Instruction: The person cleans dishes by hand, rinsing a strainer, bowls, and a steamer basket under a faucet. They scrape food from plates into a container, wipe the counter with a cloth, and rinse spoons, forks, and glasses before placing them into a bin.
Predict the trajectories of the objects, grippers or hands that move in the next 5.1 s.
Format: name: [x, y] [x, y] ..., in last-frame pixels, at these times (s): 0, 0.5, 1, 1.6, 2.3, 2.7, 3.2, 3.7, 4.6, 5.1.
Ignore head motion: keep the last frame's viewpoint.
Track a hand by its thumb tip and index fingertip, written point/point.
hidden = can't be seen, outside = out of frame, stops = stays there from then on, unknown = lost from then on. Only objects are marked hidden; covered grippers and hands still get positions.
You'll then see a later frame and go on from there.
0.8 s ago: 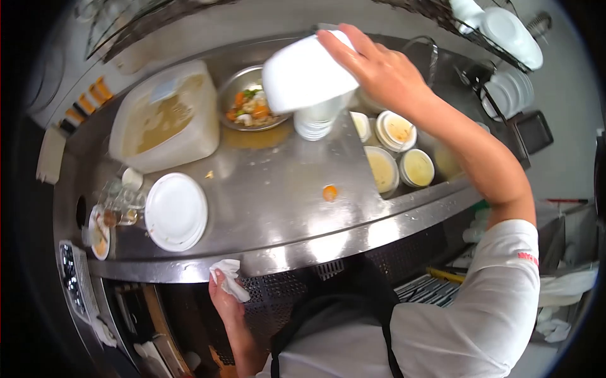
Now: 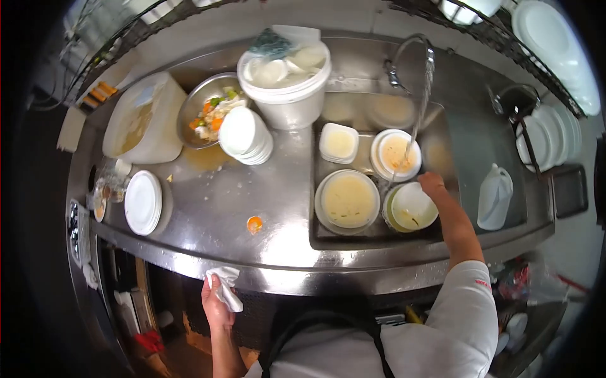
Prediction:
crumpled white napkin: [225, 286] [191, 287] [130, 221] hidden hidden hidden [218, 276] [319, 262] [363, 192] hidden
stack of small white plates: [142, 200] [142, 200] [151, 199] [195, 208] [212, 227] [218, 221] [400, 159] [400, 154] [401, 140] [402, 144]
large white dirty plate: [143, 204] [143, 204] [148, 203] [190, 211] [204, 225] [200, 228] [245, 240] [349, 217] [373, 175] [378, 157]
left hand: [214, 274]/[221, 271] [179, 267]/[179, 270] [129, 206]/[133, 206] [171, 220]/[172, 211] [189, 237]/[186, 225] [187, 237]/[184, 225] [219, 258]/[213, 244] [319, 244]/[302, 230] [361, 180]/[350, 174] [374, 168]/[367, 171]
right hand: [422, 183]/[423, 182] [394, 79]/[399, 79] [307, 170]/[310, 170] [203, 203]/[214, 184] [228, 229]/[244, 216] [234, 218]/[245, 211] [413, 163]/[421, 168] [412, 156]/[421, 162] [407, 146]/[401, 147] [406, 151]/[405, 152]

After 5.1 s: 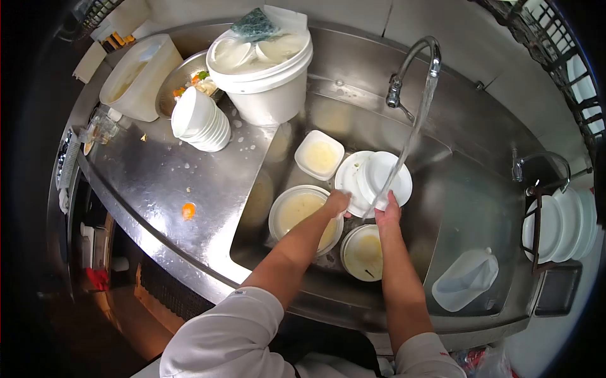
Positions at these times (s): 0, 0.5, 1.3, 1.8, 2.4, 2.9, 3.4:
crumpled white napkin: hidden hidden [102, 139] [95, 98] hidden hidden hidden
stack of small white plates: [388, 180] [365, 183] stops
left hand: [350, 195]/[344, 196] [336, 190]/[325, 201] [104, 134]/[104, 131] [92, 158]/[95, 153] [74, 213]/[75, 212] [79, 139]/[79, 136] [74, 132]/[73, 128]
right hand: [391, 189]/[391, 190] [396, 167]/[395, 168] [379, 172]/[374, 178] [109, 129]/[114, 126] [148, 47]/[152, 37] [82, 135]/[85, 129] [104, 132]/[109, 124]

